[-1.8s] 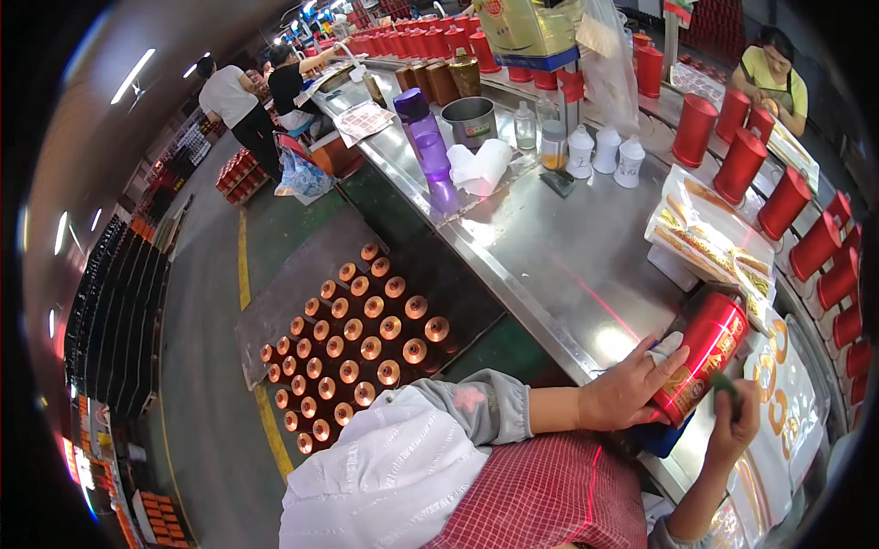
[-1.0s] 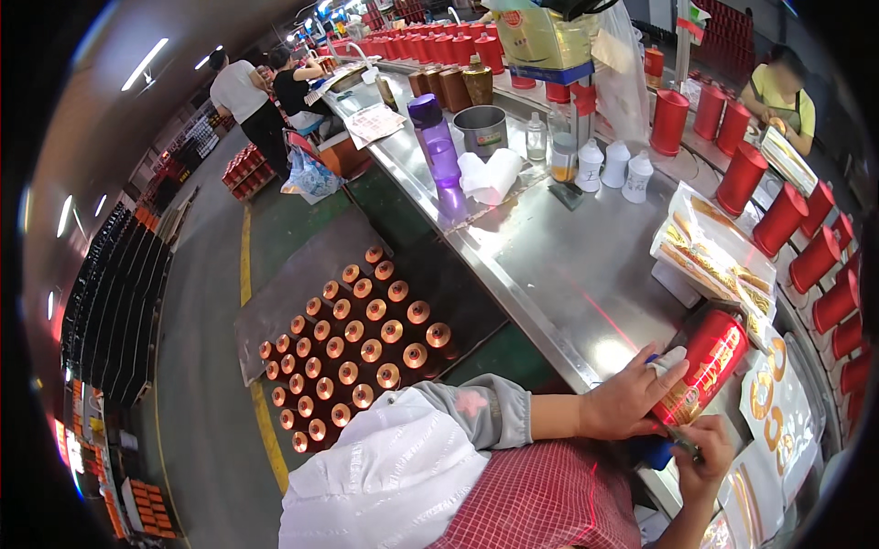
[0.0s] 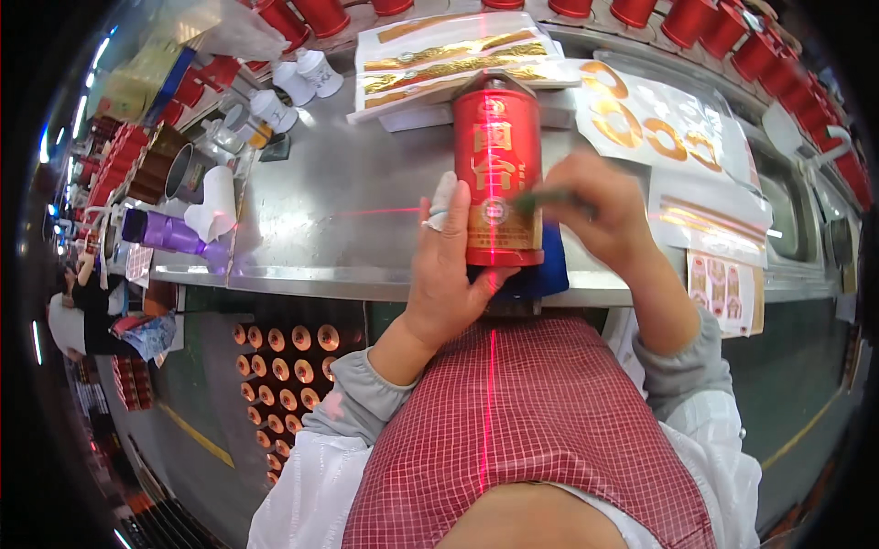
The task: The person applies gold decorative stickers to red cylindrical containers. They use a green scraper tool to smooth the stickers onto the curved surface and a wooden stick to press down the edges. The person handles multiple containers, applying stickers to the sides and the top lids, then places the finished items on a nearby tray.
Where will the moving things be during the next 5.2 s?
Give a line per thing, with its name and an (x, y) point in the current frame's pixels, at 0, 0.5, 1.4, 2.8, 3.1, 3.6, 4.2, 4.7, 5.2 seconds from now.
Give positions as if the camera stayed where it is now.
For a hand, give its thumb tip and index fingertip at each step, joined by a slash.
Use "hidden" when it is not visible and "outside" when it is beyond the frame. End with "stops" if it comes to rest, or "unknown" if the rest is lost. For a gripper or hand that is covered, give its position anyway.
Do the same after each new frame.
green scraper: (549, 200) (544, 191) (535, 164) (541, 220) (532, 275) (552, 245) (535, 213) (515, 234) (598, 224)
left hand: (513, 269)/(457, 183) (508, 273)/(451, 187) (502, 285)/(454, 211) (503, 275)/(450, 193) (510, 280)/(451, 194) (511, 277)/(451, 189) (512, 272)/(450, 187) (504, 271)/(451, 189) (504, 275)/(443, 196)
right hand: (541, 223)/(540, 203) (533, 241)/(535, 220) (529, 193)/(540, 177) (540, 236)/(543, 217) (538, 249)/(538, 231) (538, 251)/(536, 237) (536, 228)/(541, 205) (511, 206)/(517, 189) (587, 233)/(595, 229)

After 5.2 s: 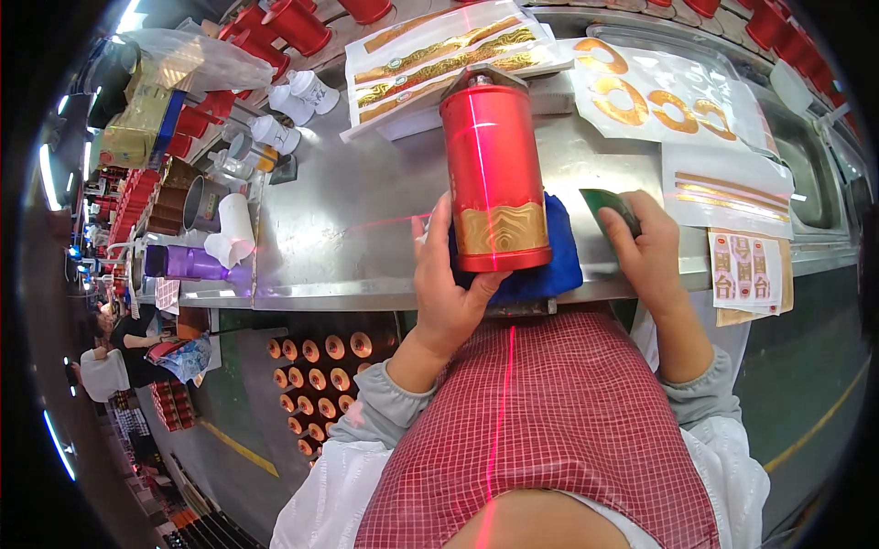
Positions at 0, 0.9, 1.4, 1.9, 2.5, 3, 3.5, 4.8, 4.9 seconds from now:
green scraper: (608, 209) (527, 282) (534, 277) (551, 229) (549, 218) (544, 222) (543, 256) (554, 220) (546, 212)
right hand: (598, 219)/(607, 214) (538, 255)/(533, 230) (537, 265)/(535, 245) (543, 243)/(544, 220) (554, 222)/(552, 206) (546, 227)/(545, 209) (542, 235)/(543, 216) (547, 237)/(547, 217) (548, 226)/(552, 209)

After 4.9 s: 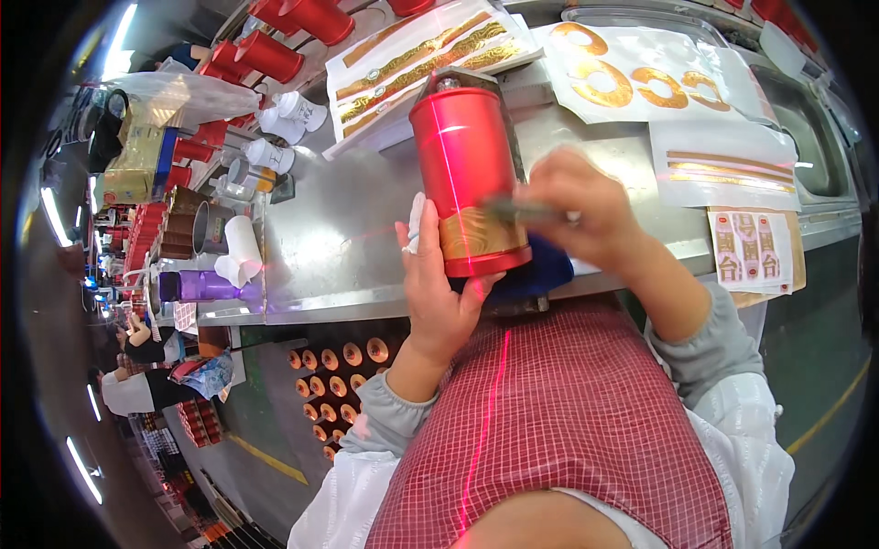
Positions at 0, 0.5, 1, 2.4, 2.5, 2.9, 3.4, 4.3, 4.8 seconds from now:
green scraper: (523, 210) (522, 212) (526, 236) (539, 175) (534, 238) (536, 165) (558, 183) hidden hidden
left hand: (502, 270)/(422, 202) (503, 274)/(419, 204) (498, 272)/(419, 203) (502, 277)/(444, 204) (495, 273)/(434, 202) (481, 273)/(424, 209) (462, 275)/(413, 208) (455, 273)/(410, 207) (482, 273)/(425, 209)
right hand: (528, 224)/(529, 206) (526, 230)/(527, 213) (528, 230)/(526, 212) (536, 221)/(536, 199) (532, 230)/(531, 208) (529, 220)/(531, 200) (578, 212)/(573, 187) (727, 192)/(725, 173) (709, 196)/(713, 192)

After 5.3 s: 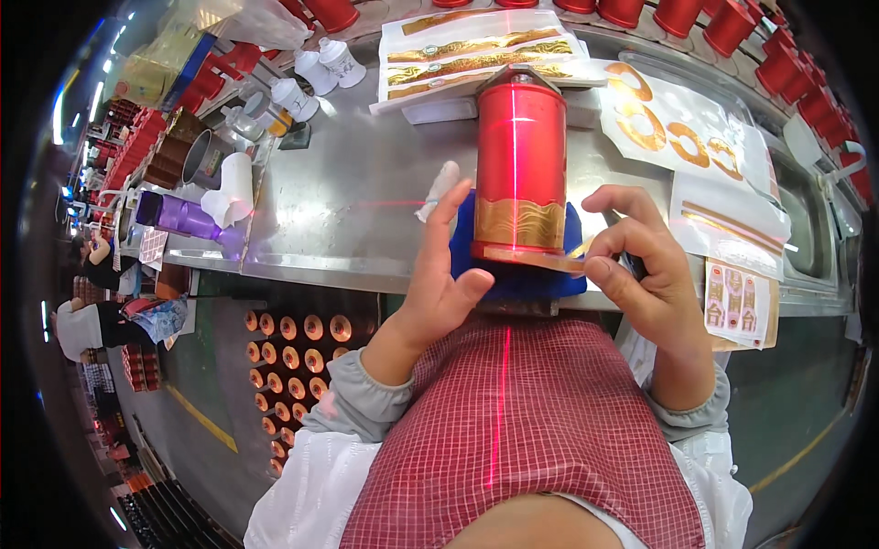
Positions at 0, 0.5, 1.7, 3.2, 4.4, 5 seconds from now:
green scraper: (625, 258) (626, 265) hidden (654, 294) hidden hidden
thin gold sticker strip: (538, 258) (545, 256) (548, 257) (567, 254) (573, 254) (566, 253)
left hand: (504, 272)/(486, 192) (496, 246)/(485, 221) (500, 278)/(485, 264) (523, 264)/(524, 235) (501, 285)/(517, 287) (489, 285)/(509, 285)
right hand: (591, 269)/(598, 263) (593, 266)/(598, 265) (599, 261)/(605, 264) (632, 259)/(639, 270) (625, 253)/(630, 264) (613, 257)/(623, 267)

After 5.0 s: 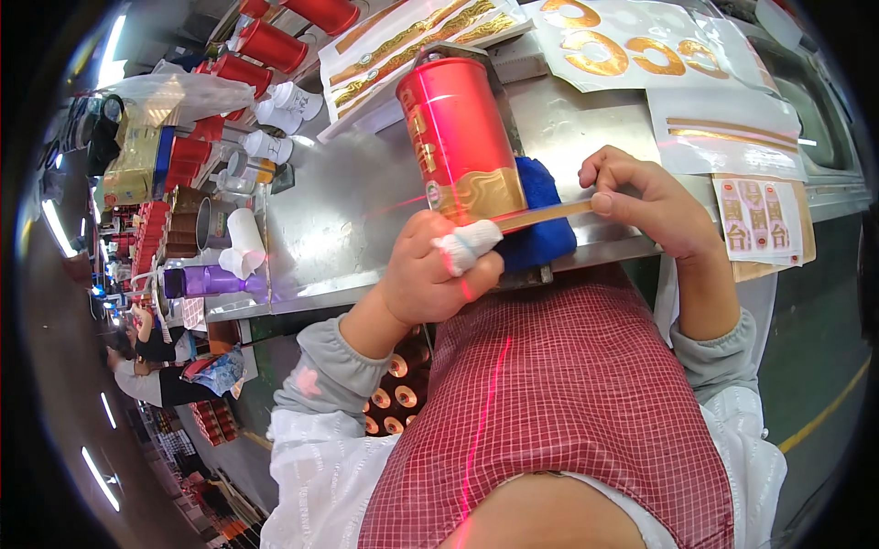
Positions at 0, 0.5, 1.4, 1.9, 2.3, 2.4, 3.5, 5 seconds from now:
thin gold sticker strip: (544, 214) (533, 217) (523, 222) (514, 226) (513, 225) stops
left hand: (478, 267)/(493, 263) (474, 270)/(482, 266) (479, 269)/(489, 266) (479, 265)/(490, 268) (480, 272)/(492, 270) (478, 269)/(489, 267) (472, 271)/(486, 267) (497, 255)/(512, 253)
right hand: (594, 205)/(612, 212) (583, 205)/(605, 213) (563, 215)/(586, 219) (548, 220)/(571, 220) (542, 221)/(566, 220) (539, 221)/(562, 219) (543, 233)/(545, 193) (525, 231)/(520, 171)

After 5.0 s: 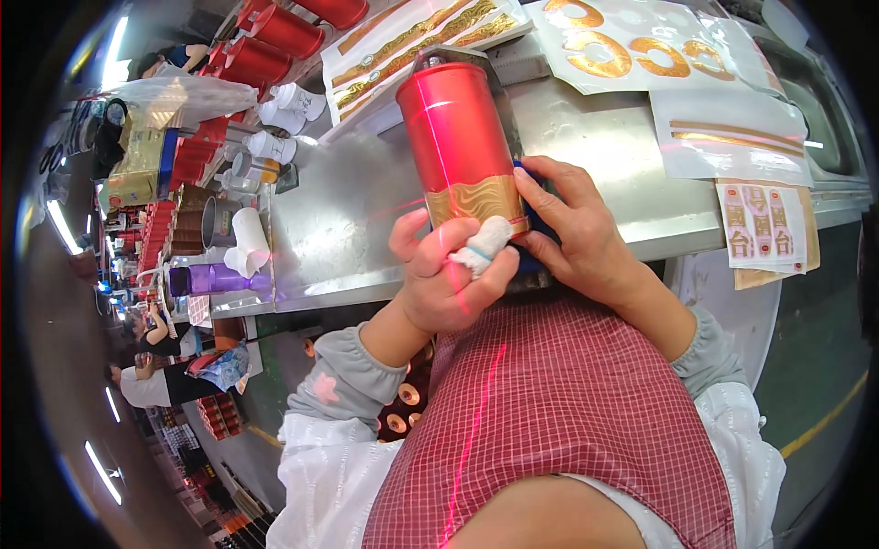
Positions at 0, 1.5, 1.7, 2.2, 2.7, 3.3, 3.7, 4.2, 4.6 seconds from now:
red cylindrical bottle with gold lettering: (460, 148) (458, 152) (462, 147) (460, 151) (465, 148) (460, 155) (451, 165) (446, 179) hidden
green scraper: hidden (538, 220) (546, 216) (539, 221) (547, 222) (555, 193) hidden hidden hidden
thin gold sticker strip: (504, 228) (474, 236) (498, 226) (476, 232) (491, 231) (475, 237) (467, 249) (471, 267) hidden
left hand: (495, 259)/(509, 257) (493, 246)/(436, 182) (510, 232)/(455, 161) (485, 238)/(430, 182) (502, 235)/(438, 168) (466, 247)/(403, 182) (447, 267)/(397, 197) (437, 275)/(394, 208) unknown
right hand: (524, 234)/(519, 175) (531, 206)/(533, 191) (536, 203)/(536, 190) (535, 213)/(534, 197) (538, 213)/(538, 201) (557, 223)/(559, 206) (781, 119)/(764, 83) (778, 103)/(775, 89) (780, 104)/(774, 96)

